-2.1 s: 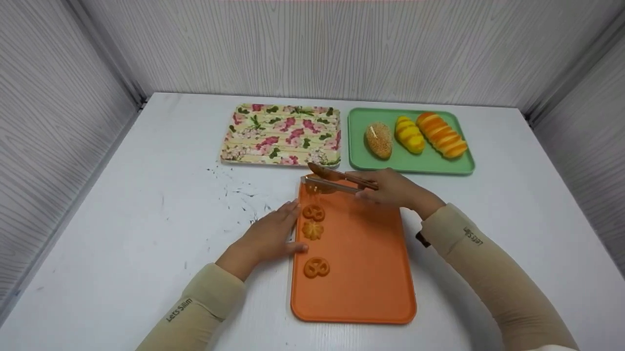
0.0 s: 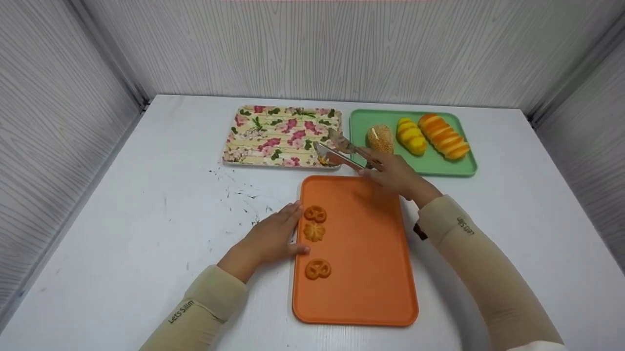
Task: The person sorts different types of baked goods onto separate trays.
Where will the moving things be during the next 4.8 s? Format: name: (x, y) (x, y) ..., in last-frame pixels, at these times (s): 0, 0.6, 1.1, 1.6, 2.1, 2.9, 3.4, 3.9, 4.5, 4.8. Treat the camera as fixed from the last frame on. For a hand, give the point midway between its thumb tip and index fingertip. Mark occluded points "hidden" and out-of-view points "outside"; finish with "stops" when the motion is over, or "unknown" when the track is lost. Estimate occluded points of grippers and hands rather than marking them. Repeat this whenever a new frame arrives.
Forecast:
metal serving tongs: (352, 156) (350, 172) (353, 195) (351, 207) (349, 211) (347, 211) (348, 209) (349, 191) (338, 163) (334, 158)
brown pretzel-shaped cookie: (314, 214) (314, 214) (314, 214) (314, 214) (314, 214) (315, 213) (316, 209) (315, 194) (310, 157) (307, 154)
right hand: (353, 154) (353, 172) (353, 193) (351, 204) (349, 208) (347, 207) (349, 205) (349, 188) (339, 162) (334, 156)

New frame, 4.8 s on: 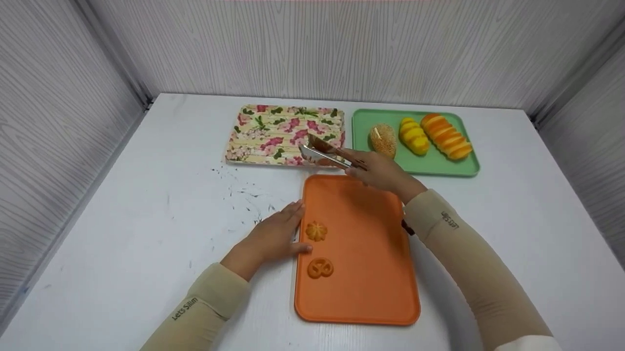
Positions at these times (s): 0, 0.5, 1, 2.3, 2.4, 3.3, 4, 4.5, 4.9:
metal serving tongs: (337, 157) (331, 157) (330, 153) (343, 196) (344, 201) (348, 227) stops
right hand: (337, 155) (331, 154) (331, 150) (342, 192) (345, 197) (351, 223) stops

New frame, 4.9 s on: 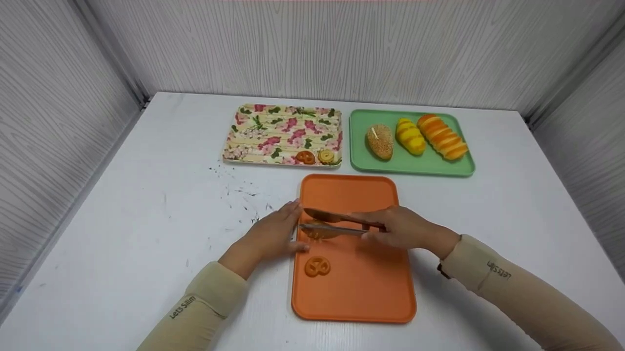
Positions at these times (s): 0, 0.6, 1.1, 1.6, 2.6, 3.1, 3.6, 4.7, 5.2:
metal serving tongs: (348, 224) (349, 224) (350, 200) (338, 170) (312, 149) (305, 155) (305, 153) (318, 157) (324, 178)
golden flower-shaped cookie: (313, 230) (315, 230) (315, 206) (309, 168) (289, 155) stops
right hand: (350, 220) (350, 220) (353, 199) (341, 170) (311, 149) (304, 152) (305, 152) (323, 158) (327, 177)

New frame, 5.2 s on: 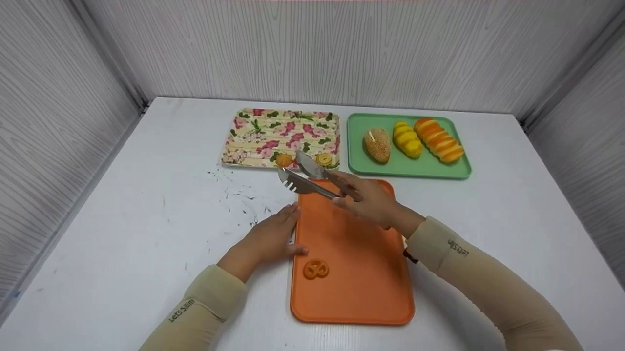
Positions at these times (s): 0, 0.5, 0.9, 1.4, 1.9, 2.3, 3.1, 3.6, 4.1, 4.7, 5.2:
metal serving tongs: (322, 181) (335, 205) (346, 231) (357, 247) (359, 263) (352, 265) (348, 264) (349, 262) (354, 258) (357, 224) (349, 187)
brown pretzel-shaped cookie: (315, 269) (315, 269) (315, 269) (315, 269) (315, 269) (315, 269) (317, 266) (318, 266) (320, 264) (322, 236) (318, 189)
right hand: (325, 180) (338, 204) (351, 229) (362, 244) (365, 258) (358, 261) (354, 260) (355, 259) (359, 255) (363, 224) (352, 187)

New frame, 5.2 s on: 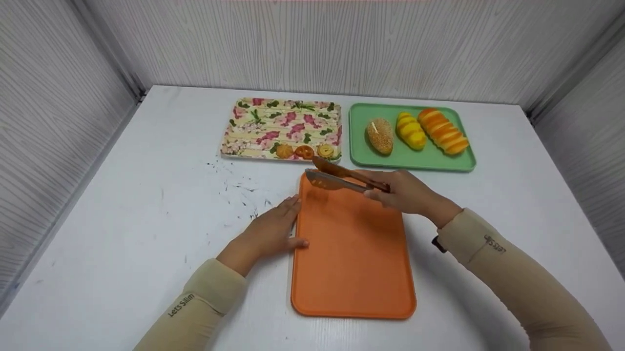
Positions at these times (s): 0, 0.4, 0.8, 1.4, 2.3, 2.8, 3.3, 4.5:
metal serving tongs: (352, 179) (342, 151) (338, 138) (333, 135) (330, 135) (335, 135) (357, 140) (457, 147)
brown pretzel-shaped cookie: (319, 181) (315, 147) (316, 136) stops
right hand: (354, 180) (344, 152) (339, 138) (333, 134) (331, 135) (337, 134) (358, 138) (459, 143)

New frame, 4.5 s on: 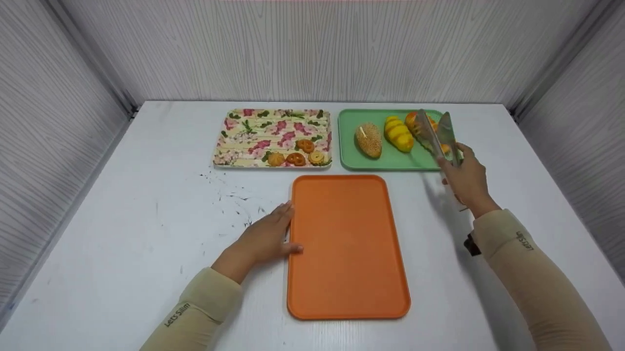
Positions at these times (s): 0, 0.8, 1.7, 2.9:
metal serving tongs: (442, 147) (484, 160) (483, 171) (478, 174)
right hand: (444, 143) (482, 150) (484, 160) (483, 155)

